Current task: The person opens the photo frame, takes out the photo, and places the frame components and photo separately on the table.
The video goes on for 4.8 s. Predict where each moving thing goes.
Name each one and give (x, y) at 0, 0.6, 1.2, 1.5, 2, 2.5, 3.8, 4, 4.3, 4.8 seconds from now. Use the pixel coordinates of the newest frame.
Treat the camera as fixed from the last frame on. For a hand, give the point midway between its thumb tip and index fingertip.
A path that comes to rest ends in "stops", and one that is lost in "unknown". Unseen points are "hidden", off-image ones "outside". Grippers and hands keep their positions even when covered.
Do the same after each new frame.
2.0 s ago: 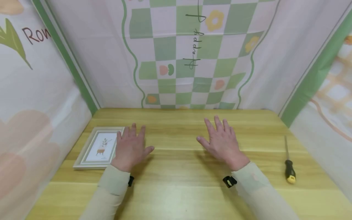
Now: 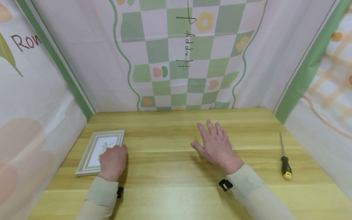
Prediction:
white photo frame: (102, 152) (113, 150) (124, 149) (127, 148) (132, 148) (137, 148) (147, 149) stops
left hand: (129, 156) (139, 155) (149, 155) (152, 154) (158, 154) (163, 155) (171, 154) (166, 152) (147, 149) (138, 156)

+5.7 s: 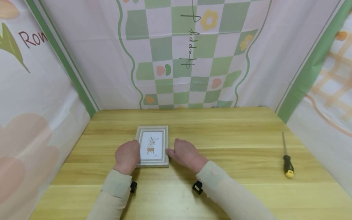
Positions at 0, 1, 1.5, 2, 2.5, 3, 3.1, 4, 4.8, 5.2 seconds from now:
white photo frame: (151, 146) (158, 147) (162, 147) (166, 148) (172, 147) (177, 148) (178, 148) (184, 148) (187, 147) (188, 145)
left hand: (142, 153) (147, 154) (151, 154) (155, 154) (162, 153) (167, 153) (168, 153) (175, 153) (179, 153) (179, 153)
right hand: (179, 149) (181, 154) (185, 154) (189, 154) (195, 155) (201, 155) (202, 156) (209, 156) (212, 152) (211, 145)

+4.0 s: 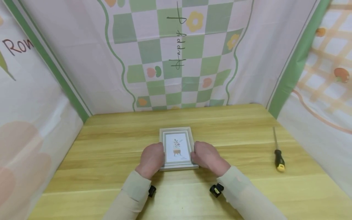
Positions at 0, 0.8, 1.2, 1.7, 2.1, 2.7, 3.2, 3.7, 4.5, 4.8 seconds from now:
white photo frame: (177, 148) (180, 147) (180, 145) (180, 144) (180, 143) (179, 142) (176, 143) (174, 142) (167, 143) (164, 143)
left hand: (168, 154) (172, 153) (173, 153) (173, 153) (179, 144) (190, 132) (191, 133) (189, 131) (179, 129) (175, 130)
right hand: (202, 155) (204, 150) (204, 144) (203, 139) (202, 137) (198, 132) (194, 130) (190, 131) (176, 145) (171, 147)

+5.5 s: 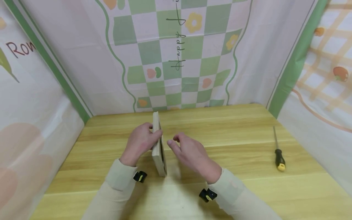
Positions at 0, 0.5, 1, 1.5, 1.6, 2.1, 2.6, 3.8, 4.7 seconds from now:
white photo frame: (158, 144) (156, 145) (158, 145) (162, 146) (162, 147) (167, 148) (172, 149) (181, 150) (183, 151)
left hand: (165, 133) (160, 132) (156, 135) (157, 138) (158, 139) (160, 141) (163, 142) (173, 149) (174, 152)
right hand: (179, 140) (187, 142) (188, 144) (188, 146) (188, 147) (189, 150) (195, 150) (206, 150) (208, 149)

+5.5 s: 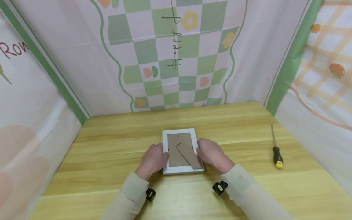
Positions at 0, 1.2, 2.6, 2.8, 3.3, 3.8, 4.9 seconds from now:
black and yellow screwdriver: (276, 148) (276, 148) (276, 148) (276, 148) (276, 148) (276, 146) (267, 140)
right hand: (206, 148) (206, 148) (238, 136) (253, 139) (281, 150) (286, 152) (276, 146)

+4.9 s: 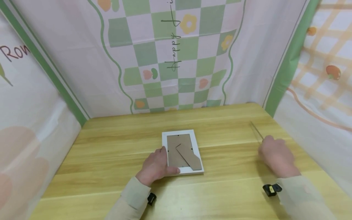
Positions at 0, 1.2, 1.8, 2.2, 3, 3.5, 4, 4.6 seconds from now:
black and yellow screwdriver: (265, 141) (224, 135) (212, 142) (206, 146) (202, 147) (201, 149) (202, 143) (202, 137)
right hand: (275, 147) (231, 136) (217, 143) (213, 147) (210, 149) (208, 150) (208, 146) (208, 139)

